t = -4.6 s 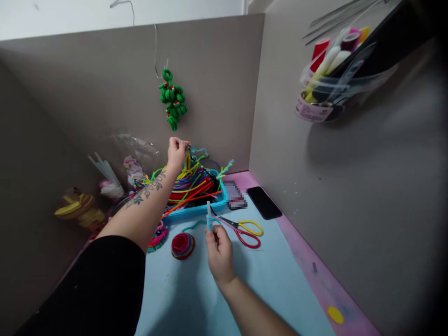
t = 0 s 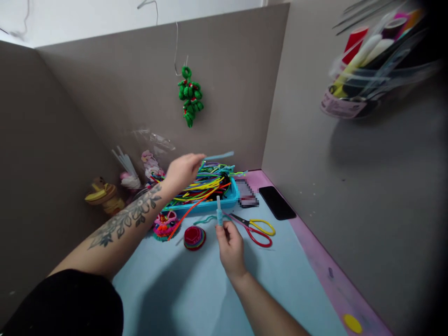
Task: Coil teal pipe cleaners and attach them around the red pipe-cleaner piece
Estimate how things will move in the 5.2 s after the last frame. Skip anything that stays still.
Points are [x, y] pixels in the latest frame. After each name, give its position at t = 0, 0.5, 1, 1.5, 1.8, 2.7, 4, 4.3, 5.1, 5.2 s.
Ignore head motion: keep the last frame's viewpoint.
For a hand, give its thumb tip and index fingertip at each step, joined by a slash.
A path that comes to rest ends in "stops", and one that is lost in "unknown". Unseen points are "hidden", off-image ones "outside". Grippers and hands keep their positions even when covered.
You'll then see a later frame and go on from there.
coiled teal pipe cleaner: [220, 217] [222, 214] [221, 216] [216, 217] [213, 221] [192, 245] [185, 243] [177, 242] [173, 249] [181, 254]
thin translucent rod: [219, 206] [222, 204] [220, 204] [215, 207] [211, 211] [193, 246] [190, 248] [190, 250] [216, 250] [220, 250]
long light blue pipe cleaner: [216, 157] [206, 199] [208, 192] hidden hidden hidden hidden hidden hidden hidden
long orange pipe cleaner: [195, 205] [208, 194] [212, 189] [197, 188] stops
left hand: [199, 166]/[204, 161] [200, 199]/[197, 200] [197, 184]/[198, 183] [186, 175]/[188, 174] [206, 209]/[209, 211] [184, 244]/[186, 240] [185, 245]/[186, 239] [185, 246]/[183, 239] [184, 251]/[180, 246] [192, 258]/[188, 252]
right hand: [219, 227]/[218, 233] [221, 225]/[223, 235] [220, 225]/[221, 235] [217, 229]/[217, 237] [213, 231]/[214, 239] [199, 247]/[198, 251] [197, 250]/[194, 248] [196, 251]/[193, 254] [210, 238]/[209, 233] [196, 247]/[195, 242]

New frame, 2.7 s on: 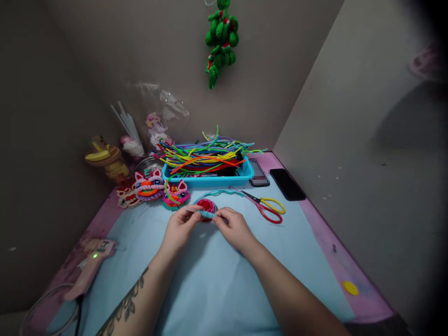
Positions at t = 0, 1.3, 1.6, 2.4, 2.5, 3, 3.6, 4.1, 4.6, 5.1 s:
coiled teal pipe cleaner: [208, 215] [201, 212] [193, 211] [191, 217] [199, 222] [214, 216] [213, 217] [210, 212] stops
thin translucent rod: [211, 216] [209, 216] [209, 218] [242, 219] [246, 219] [264, 219] stops
left hand: [202, 213]/[201, 209] [204, 214]/[202, 209] [203, 215]/[198, 208] [204, 219]/[198, 214] [212, 227]/[207, 221] [208, 218]/[208, 214] [211, 220]/[210, 215] [204, 214]/[203, 209] stops
right hand: [215, 217]/[213, 221] [213, 219]/[209, 218] [212, 221]/[208, 223] [228, 210]/[225, 205] [217, 216]/[213, 212] [220, 214]/[221, 212] [216, 218]/[216, 213] [222, 212]/[221, 213] [221, 212]/[221, 206] [223, 209]/[223, 205]

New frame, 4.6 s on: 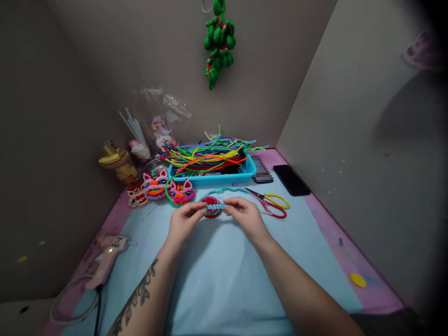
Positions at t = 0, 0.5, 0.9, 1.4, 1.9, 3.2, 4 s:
coiled teal pipe cleaner: [216, 207] [216, 207] [215, 213] [216, 214] [213, 213] [207, 205] [205, 203]
left hand: [207, 210]/[205, 205] [206, 210]/[207, 205] [212, 217]/[214, 209] [213, 218]/[215, 214] [209, 215]/[211, 209] [201, 202]/[206, 201] [192, 203]/[199, 197]
right hand: [224, 207]/[225, 202] [227, 204]/[227, 201] [219, 214]/[220, 211] [217, 216]/[216, 212] [220, 212]/[218, 207] [220, 213]/[208, 208] [217, 214]/[206, 206]

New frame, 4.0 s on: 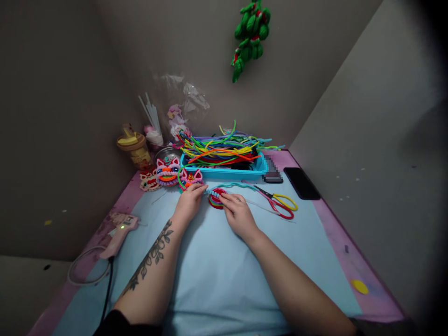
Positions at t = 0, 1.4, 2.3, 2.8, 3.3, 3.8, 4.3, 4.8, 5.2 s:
left hand: [201, 193]/[209, 187] [207, 195]/[209, 195] [209, 196]/[211, 193] [209, 196]/[214, 189] [208, 196]/[213, 190] [208, 195]/[212, 188] [214, 198]/[215, 187] stops
right hand: [226, 205]/[216, 197] [228, 205]/[218, 196] [230, 205]/[222, 195] [228, 204]/[221, 194] [227, 205]/[219, 193] [227, 205]/[219, 192] [228, 205]/[219, 193] [228, 205]/[220, 192] [229, 203]/[223, 191]

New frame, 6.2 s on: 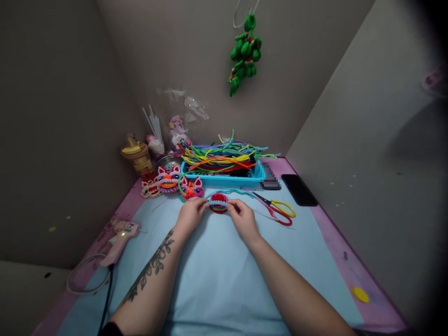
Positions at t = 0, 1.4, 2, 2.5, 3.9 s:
coiled teal pipe cleaner: [218, 203] [218, 197] [225, 208] [221, 213] [224, 201]
round red pipe-cleaner piece with rainbow rim: [218, 203] [224, 212] [225, 221] [225, 221] [221, 204]
left hand: [208, 205]/[209, 202] [220, 209]/[222, 204] [216, 210]/[218, 208] [212, 216]/[214, 216] [223, 210]/[221, 206]
right hand: [228, 204]/[226, 204] [217, 220]/[216, 202] [237, 211]/[233, 209] [230, 218]/[227, 215] [236, 208]/[236, 206]

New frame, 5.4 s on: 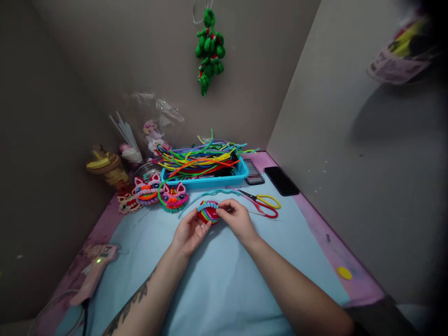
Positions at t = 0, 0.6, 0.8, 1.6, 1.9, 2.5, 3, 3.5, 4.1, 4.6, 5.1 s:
left hand: [198, 210]/[205, 205] [197, 210]/[202, 204] [197, 210]/[203, 204] [198, 211]/[203, 204] [198, 211]/[204, 204] [199, 211]/[206, 205] [200, 212]/[207, 203] [198, 212]/[204, 202] [203, 214]/[209, 206] [206, 213]/[201, 211] [199, 218]/[199, 215]

